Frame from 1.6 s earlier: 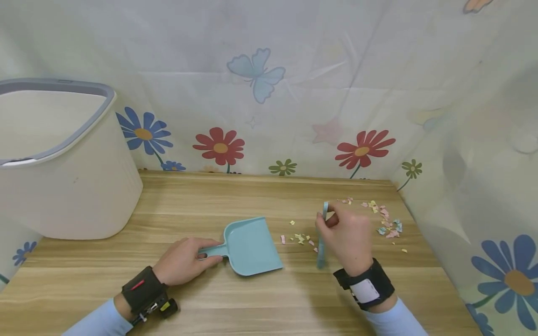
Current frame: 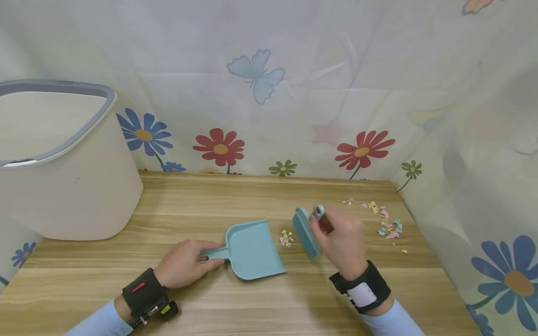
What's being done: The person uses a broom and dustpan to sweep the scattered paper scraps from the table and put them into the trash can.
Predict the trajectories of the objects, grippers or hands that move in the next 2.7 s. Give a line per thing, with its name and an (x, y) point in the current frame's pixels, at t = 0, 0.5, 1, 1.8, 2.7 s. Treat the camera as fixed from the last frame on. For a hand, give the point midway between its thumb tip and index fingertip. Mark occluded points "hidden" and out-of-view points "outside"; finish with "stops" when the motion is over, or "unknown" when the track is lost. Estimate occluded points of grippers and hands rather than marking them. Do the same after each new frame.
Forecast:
light blue hand brush: (307, 231) (291, 243) (299, 238) (296, 236) (292, 237)
bunch of pastel paper scraps: (286, 239) (269, 249) (262, 252) (262, 252) (252, 247)
right hand: (315, 215) (303, 219) (306, 218) (305, 213) (310, 211)

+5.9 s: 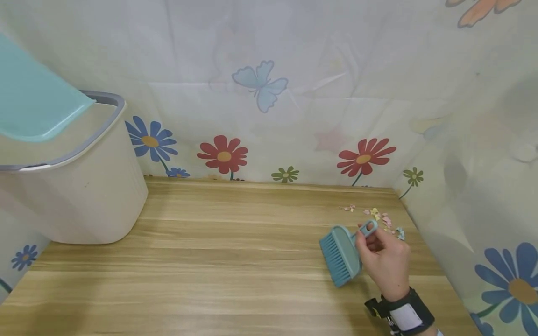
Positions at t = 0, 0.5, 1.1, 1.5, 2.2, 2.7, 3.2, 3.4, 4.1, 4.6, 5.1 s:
light blue dustpan: hidden (109, 127) (219, 211) (240, 240) (241, 250) stops
light blue hand brush: (343, 253) (342, 253) (352, 243) (381, 205) (370, 204) (328, 204) (301, 225) (320, 216) (331, 214) (324, 221) (300, 219)
bunch of pastel paper scraps: (372, 213) (372, 213) (372, 213) (372, 213) (361, 212) (328, 216) (300, 236) (300, 237) (300, 237) (300, 237) (295, 236)
right hand: (361, 228) (361, 230) (374, 223) (394, 194) (374, 191) (335, 201) (310, 219) (330, 205) (348, 200) (331, 207) (306, 204)

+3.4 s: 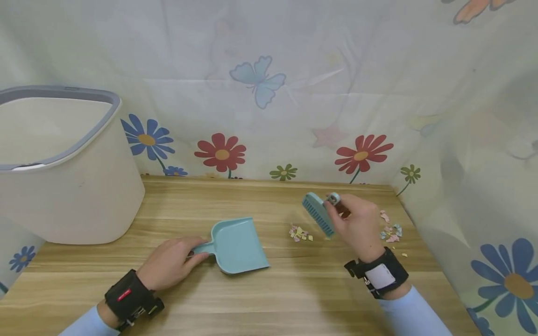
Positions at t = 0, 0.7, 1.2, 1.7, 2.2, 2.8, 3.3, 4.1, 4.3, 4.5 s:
light blue dustpan: (235, 246) (236, 246) (236, 246) (238, 247) (240, 249) (239, 249) (238, 250) (244, 265) (242, 260) (238, 256)
light blue hand brush: (319, 213) (330, 211) (323, 217) (299, 216) (273, 226) (285, 228) (265, 233) (278, 219) (283, 217) (286, 225)
bunch of pastel paper scraps: (299, 233) (299, 233) (299, 233) (294, 233) (267, 244) (238, 254) (238, 254) (243, 268) (239, 262) (236, 258)
left hand: (216, 246) (216, 247) (217, 249) (219, 251) (221, 251) (219, 251) (218, 252) (225, 258) (222, 256) (220, 253)
right hand: (329, 201) (346, 196) (330, 204) (305, 201) (285, 205) (289, 206) (279, 209) (296, 200) (299, 198) (294, 203)

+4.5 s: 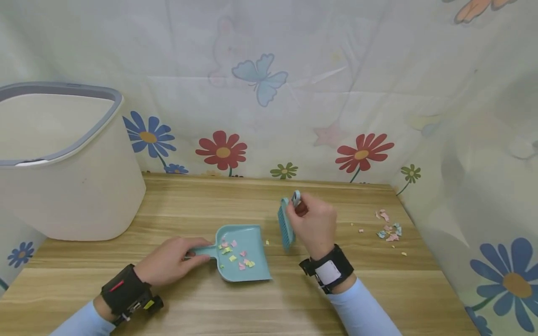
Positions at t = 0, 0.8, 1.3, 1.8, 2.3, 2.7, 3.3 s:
light blue dustpan: (239, 253) (238, 252) (235, 250) (235, 250) (234, 248) (230, 238) (204, 200)
light blue hand brush: (287, 222) (280, 237) (280, 239) (269, 240) (277, 238) (299, 240) (325, 249)
bunch of pastel paper scraps: (236, 256) (234, 253) (234, 253) (234, 253) (232, 249) (229, 240) (205, 203)
left hand: (221, 250) (218, 249) (216, 248) (216, 248) (216, 246) (211, 237) (180, 210)
right hand: (295, 201) (286, 209) (284, 213) (279, 212) (286, 210) (309, 215) (336, 224)

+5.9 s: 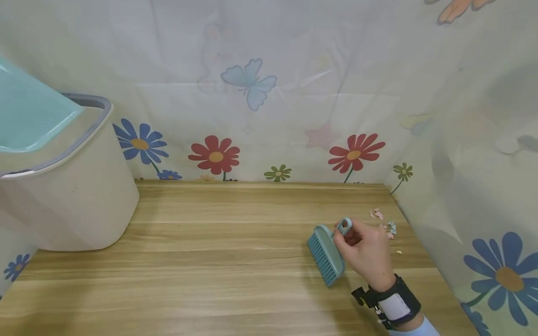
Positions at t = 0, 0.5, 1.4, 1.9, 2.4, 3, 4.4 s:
light blue dustpan: hidden (122, 155) (240, 237) (241, 247) (239, 252) stops
light blue hand brush: (327, 253) (327, 254) (328, 252) (374, 225) (409, 241) (359, 221) (348, 201)
bunch of pastel paper scraps: (390, 233) (390, 233) (390, 233) (390, 233) (390, 233) (351, 223) (292, 231)
right hand: (340, 228) (340, 228) (336, 231) (385, 212) (417, 227) (363, 207) (355, 194)

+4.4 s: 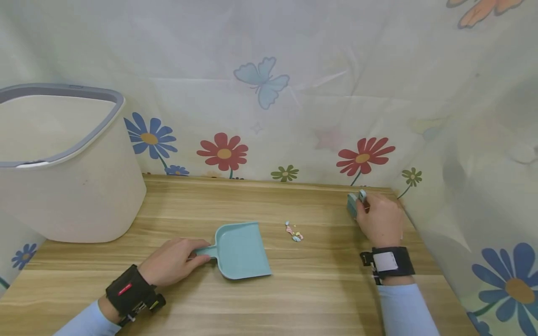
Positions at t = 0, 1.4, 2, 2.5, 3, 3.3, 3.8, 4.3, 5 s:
light blue dustpan: (239, 251) (239, 251) (240, 251) (242, 252) (248, 257) (248, 257) (248, 258) (248, 257) (237, 238)
light blue hand brush: (354, 206) (295, 226) (314, 221) (303, 238) (288, 246) (285, 243) (287, 248) (278, 246) (289, 242)
bunch of pastel paper scraps: (294, 233) (295, 235) (291, 244) (291, 244) (275, 249) (233, 258) (232, 258) (232, 258) (220, 237)
left hand: (219, 252) (220, 252) (220, 252) (223, 251) (229, 257) (228, 256) (228, 257) (228, 256) (213, 236)
right hand: (361, 200) (310, 224) (323, 210) (305, 221) (294, 226) (298, 221) (294, 227) (294, 223) (305, 217)

